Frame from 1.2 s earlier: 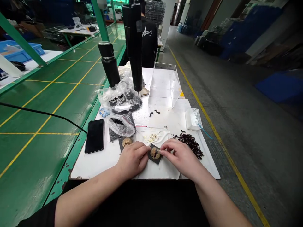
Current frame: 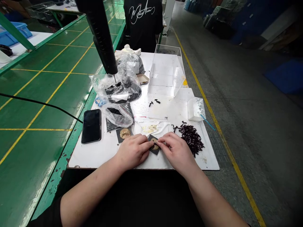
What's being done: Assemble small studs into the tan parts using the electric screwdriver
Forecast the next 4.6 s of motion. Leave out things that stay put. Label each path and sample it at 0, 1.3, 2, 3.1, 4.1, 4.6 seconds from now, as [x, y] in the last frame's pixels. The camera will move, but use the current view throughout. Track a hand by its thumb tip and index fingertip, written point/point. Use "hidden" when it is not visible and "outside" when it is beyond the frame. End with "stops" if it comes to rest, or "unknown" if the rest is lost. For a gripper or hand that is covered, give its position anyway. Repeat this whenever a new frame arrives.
black electric screwdriver: [100, 28] [100, 28] [100, 28] [100, 28] [100, 28] [56, 7]
left hand: [149, 147]/[153, 144] [150, 147]/[153, 144] [151, 146]/[151, 146] [152, 147]/[151, 146] [148, 142]/[153, 137] [142, 133]/[144, 131]
right hand: [159, 142]/[157, 144] [159, 129]/[159, 132] [160, 129]/[161, 133] [159, 145]/[157, 143] [160, 127]/[155, 124] unknown

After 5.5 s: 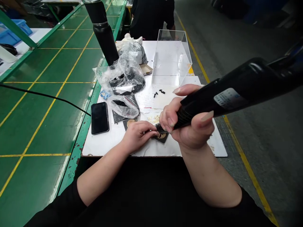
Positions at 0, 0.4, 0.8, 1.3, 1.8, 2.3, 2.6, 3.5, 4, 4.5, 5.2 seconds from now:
black electric screwdriver: [220, 98] [206, 89] [208, 98] [193, 100] [191, 99] [178, 59] outside stops
small black plastic piece: hidden hidden hidden hidden hidden hidden [159, 134] [172, 61] stops
left hand: [159, 132]/[158, 132] [161, 135]/[160, 129] [165, 141]/[162, 132] [165, 143]/[162, 133] [165, 142]/[161, 133] [165, 142]/[163, 132] [133, 115]/[134, 118] [127, 105]/[125, 108] [128, 106]/[126, 109] [124, 103]/[124, 105] [155, 127]/[159, 126]
right hand: [201, 115]/[175, 93] [182, 105]/[169, 91] [188, 113]/[180, 98] [171, 121]/[167, 104] [170, 123]/[165, 111] [166, 120]/[165, 111] [165, 132]/[163, 134] [186, 118]/[182, 121] [182, 122]/[179, 123] [185, 120]/[182, 119] [184, 119]/[181, 121]

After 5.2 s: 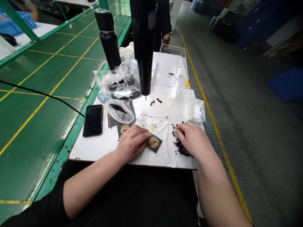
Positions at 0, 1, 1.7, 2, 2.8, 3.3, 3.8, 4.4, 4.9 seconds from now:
thin blue applicator brush: [207, 124] [207, 124] [207, 124] [207, 125] [224, 130] [182, 140] [177, 140] [177, 142] [188, 145]
small dark maroon plastic piece: [175, 128] [155, 141] stops
left hand: [149, 136]/[153, 135] [150, 148]/[154, 148] [151, 148]/[155, 146] [150, 144]/[157, 142] [147, 136]/[153, 136] stops
right hand: [178, 130]/[175, 131] [157, 141]/[157, 144] unknown

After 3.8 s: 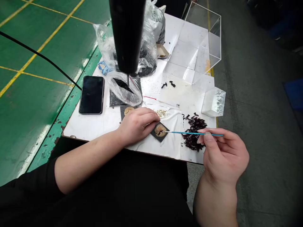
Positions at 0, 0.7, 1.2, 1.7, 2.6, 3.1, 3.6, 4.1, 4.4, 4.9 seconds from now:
thin blue applicator brush: [193, 133] [192, 135] [209, 141] [245, 118] [237, 117] [237, 120] [240, 121] [240, 118] [239, 116] [234, 116]
right hand: [204, 133]/[208, 131] [201, 136]/[206, 134] [217, 142]/[226, 142] [247, 124]/[248, 119] [243, 124]/[237, 135] [245, 126]/[238, 142] [248, 129]/[245, 131] [242, 126]/[245, 123] [240, 124]/[241, 120] [234, 118]/[233, 117]

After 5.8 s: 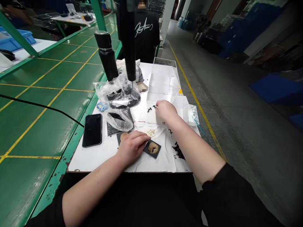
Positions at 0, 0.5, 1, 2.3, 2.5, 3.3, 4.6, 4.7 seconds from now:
small black plastic piece: [155, 107] [158, 131] [155, 146] stops
left hand: [147, 139]/[151, 139] [142, 138]/[146, 137] [149, 145]/[153, 146] [152, 148]/[152, 148] [152, 148]/[152, 148] [152, 148]/[151, 150] stops
right hand: [157, 108]/[157, 107] [161, 132]/[159, 132] [159, 145]/[159, 148] [162, 133]/[160, 134] [159, 132]/[159, 135] [163, 135]/[162, 136] [160, 147]/[156, 146] [160, 143]/[156, 142]

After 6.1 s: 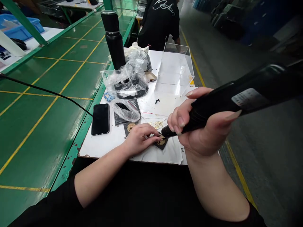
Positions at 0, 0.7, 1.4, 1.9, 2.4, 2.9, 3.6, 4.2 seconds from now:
black electric screwdriver: [227, 101] [206, 110] [200, 114] [195, 113] [195, 113] outside stops
left hand: [161, 139]/[159, 138] [166, 148]/[163, 137] [165, 146]/[160, 141] [163, 150]/[161, 140] [164, 150]/[159, 141] [166, 147]/[163, 140] [126, 110]/[125, 114] [129, 109]/[127, 111]
right hand: [231, 114]/[191, 97] [182, 118]/[178, 108] [181, 126]/[174, 114] [173, 128]/[167, 117] [175, 126]/[168, 116] [165, 140]/[164, 142] [186, 92]/[183, 92] [186, 126]/[184, 126]

